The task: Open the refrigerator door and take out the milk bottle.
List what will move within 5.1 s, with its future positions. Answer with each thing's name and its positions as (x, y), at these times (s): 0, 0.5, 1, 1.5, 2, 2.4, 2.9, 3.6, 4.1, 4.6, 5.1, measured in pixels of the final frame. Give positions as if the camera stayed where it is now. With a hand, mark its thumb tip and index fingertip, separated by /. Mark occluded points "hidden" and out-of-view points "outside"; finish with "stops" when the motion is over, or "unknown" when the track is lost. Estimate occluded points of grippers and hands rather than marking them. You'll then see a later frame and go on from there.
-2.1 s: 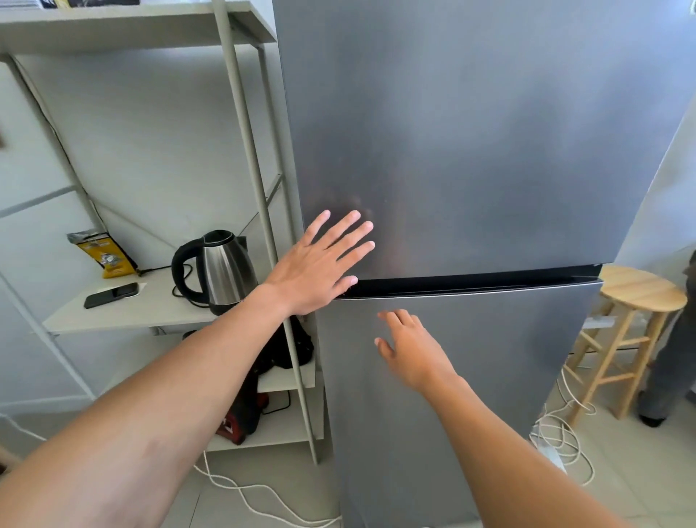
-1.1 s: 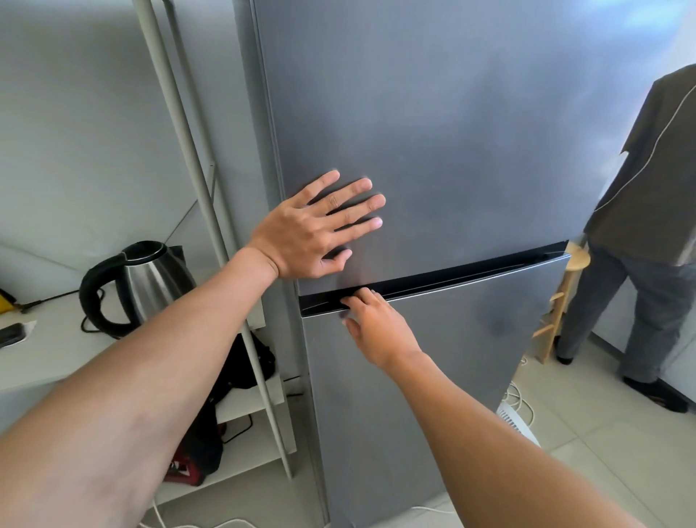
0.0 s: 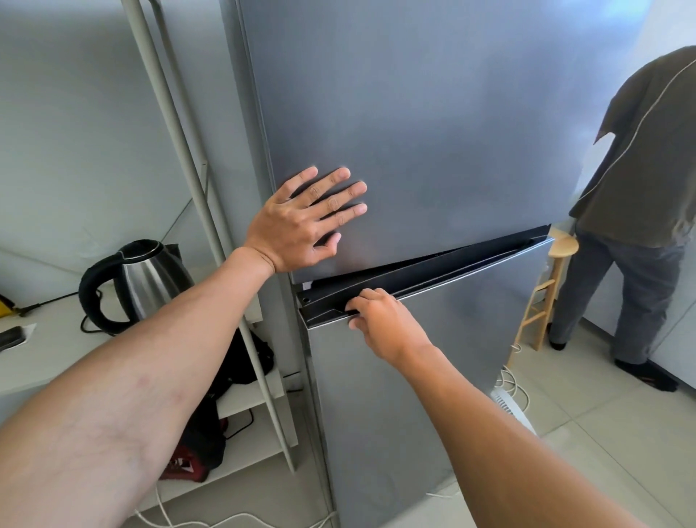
grey lower refrigerator door: (419, 392) (433, 426) (473, 444) (522, 475) (561, 474) (602, 475) (625, 459) (624, 451) (644, 432) stops
left hand: (336, 222)/(365, 195) (350, 248)/(368, 213) (407, 308)/(430, 269) (518, 375)/(537, 350) (602, 457)/(610, 458) (682, 492)/(683, 486) outside outside (663, 495)/(652, 445) outside/(561, 486) outside/(528, 509)
right hand: (352, 315)/(346, 301) (381, 342)/(414, 324) (462, 380)/(477, 318) (612, 428)/(593, 371) outside outside outside outside outside outside outside/(601, 500)

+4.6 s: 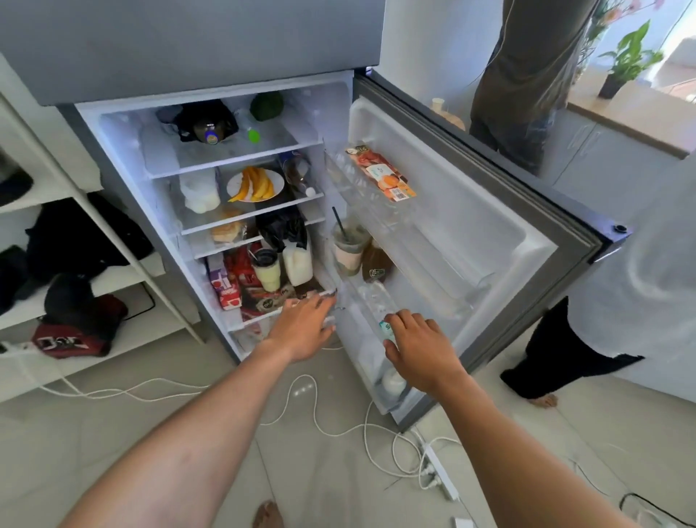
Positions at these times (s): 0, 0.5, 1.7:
left hand: (333, 323)/(335, 297) (341, 350)/(338, 329) (377, 369)/(371, 361)

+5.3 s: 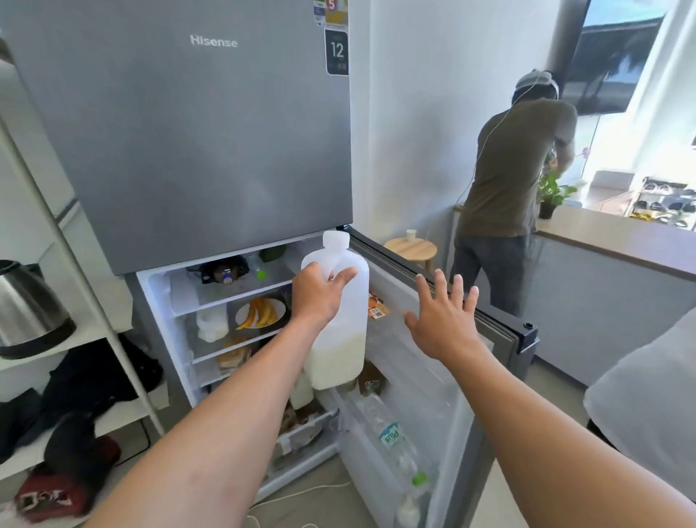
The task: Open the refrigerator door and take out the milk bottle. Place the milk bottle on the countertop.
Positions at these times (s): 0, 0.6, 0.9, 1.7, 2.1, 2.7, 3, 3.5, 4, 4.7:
grey lower refrigerator door: (419, 392) (411, 397) (385, 399) (307, 396) (287, 388) (275, 365) (270, 361) stops
white plastic milk bottle: (335, 316) (322, 327) (286, 325) (150, 335) (87, 342) (54, 335) (57, 334) (67, 332) (64, 333) (66, 355)
white bottle cap: (336, 238) (324, 250) (285, 244) (142, 248) (76, 255) (39, 258) (48, 261) (61, 268) (53, 270) (46, 287)
left hand: (352, 265)/(331, 285) (340, 275)/(319, 292) (301, 272)/(280, 292) (150, 269)/(136, 303) (86, 277)/(72, 313) (51, 277)/(40, 311) (57, 278)/(45, 311) (66, 284)/(57, 312) (60, 286)/(53, 317) (50, 309)/(47, 336)
right hand: (405, 307)/(421, 271) (381, 332)/(412, 290) (351, 323)/(386, 311) (267, 317)/(263, 312) (214, 316)/(221, 297) (156, 316)/(171, 293) (159, 304)/(172, 275) (146, 296)/(156, 256) (137, 299)/(153, 254) (59, 406)/(104, 367)

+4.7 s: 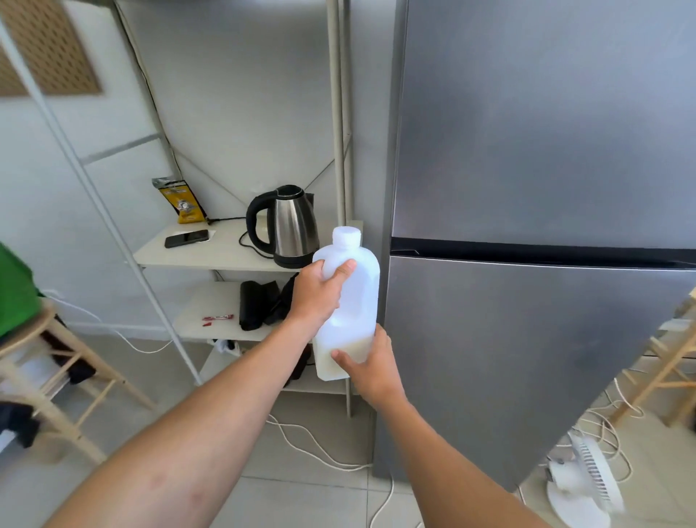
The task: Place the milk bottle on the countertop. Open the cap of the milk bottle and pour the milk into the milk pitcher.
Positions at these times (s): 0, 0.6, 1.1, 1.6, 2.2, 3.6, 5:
white plastic milk bottle: (346, 307) (350, 370) (262, 451) outside hidden hidden hidden
white bottle cap: (347, 236) (344, 288) (237, 352) outside hidden hidden hidden
left hand: (349, 261)/(338, 284) (356, 323)/(339, 350) (256, 397)/(248, 429) outside unknown
right hand: (332, 353)/(363, 325) (339, 424)/(362, 383) (261, 522)/(285, 453) outside unknown

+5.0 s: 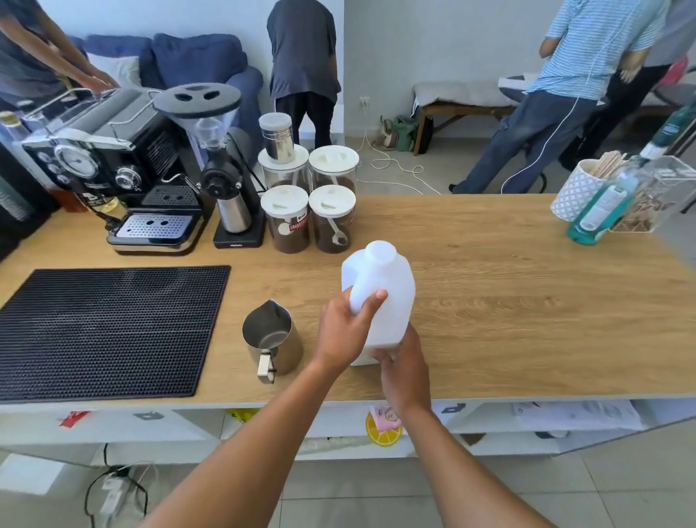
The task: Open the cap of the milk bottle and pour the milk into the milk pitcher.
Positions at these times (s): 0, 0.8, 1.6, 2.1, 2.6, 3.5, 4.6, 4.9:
white plastic milk bottle: (378, 306) (367, 329) (364, 328) (363, 327) (363, 328) (364, 325) (362, 317) (352, 307)
white bottle cap: (381, 254) (359, 270) (357, 272) (356, 269) (420, 273) (417, 362) stops
left hand: (382, 290)/(377, 307) (364, 309)/(361, 336) (363, 310)/(364, 332) (362, 308)/(361, 335) (361, 310)/(358, 331) (361, 307)/(357, 325) (267, 356)/(277, 367) (270, 350)/(271, 380)
right hand: (377, 349)/(389, 317) (395, 265)/(388, 270) (347, 281)/(338, 258) (342, 285)/(335, 249) (406, 279)/(416, 252) (413, 372)/(419, 343) (344, 320)/(333, 338) (358, 283)/(351, 309)

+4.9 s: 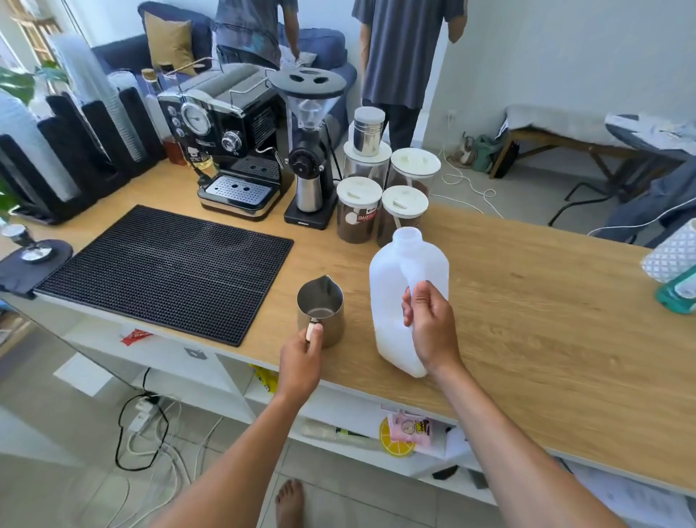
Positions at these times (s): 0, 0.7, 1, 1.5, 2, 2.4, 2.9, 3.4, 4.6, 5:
left hand: (317, 325)/(312, 352) (317, 314)/(301, 339) stops
right hand: (420, 282)/(406, 305) (376, 259)/(410, 281) (371, 267)/(404, 289) (357, 273)/(394, 290) (354, 273)/(392, 289) (353, 274)/(391, 289) (350, 273)/(390, 285) stops

